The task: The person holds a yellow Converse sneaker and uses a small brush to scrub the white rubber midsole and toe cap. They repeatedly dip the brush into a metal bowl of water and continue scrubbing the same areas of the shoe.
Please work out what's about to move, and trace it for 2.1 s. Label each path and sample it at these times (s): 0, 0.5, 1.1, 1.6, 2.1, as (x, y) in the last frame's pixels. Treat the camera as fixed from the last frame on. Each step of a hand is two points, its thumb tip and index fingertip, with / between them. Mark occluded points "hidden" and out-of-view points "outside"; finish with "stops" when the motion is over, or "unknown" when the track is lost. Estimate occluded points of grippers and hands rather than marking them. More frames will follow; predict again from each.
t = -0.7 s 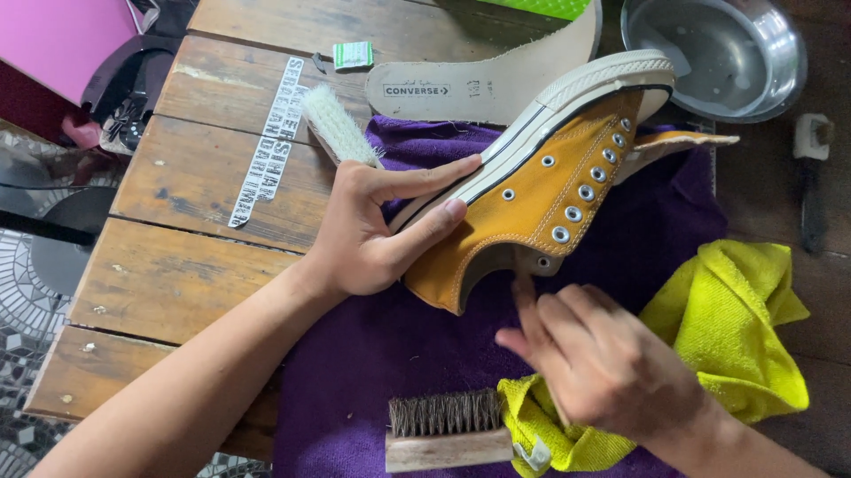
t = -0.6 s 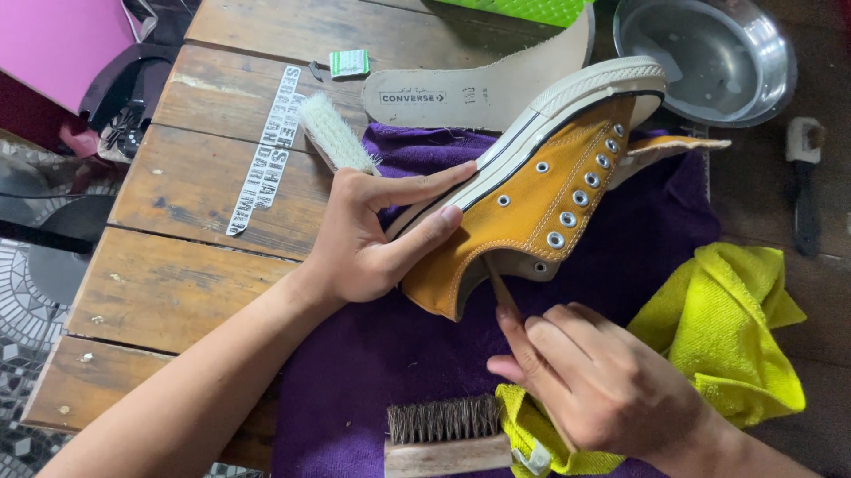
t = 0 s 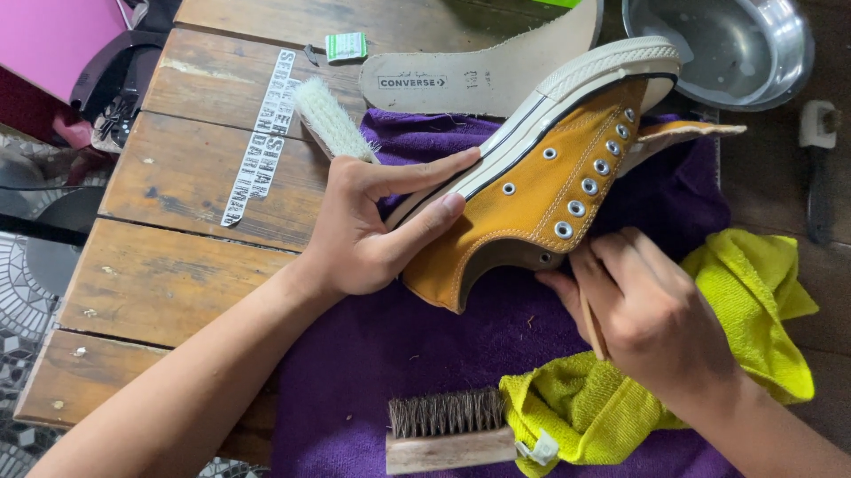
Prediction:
small brush with thin wooden handle: (584, 292) (568, 317) (556, 333) (595, 279) (559, 335)
right hand: (546, 272)/(582, 283) (537, 285)/(555, 263) (518, 300)/(541, 266) (559, 252)/(579, 258) (529, 302)/(547, 273)

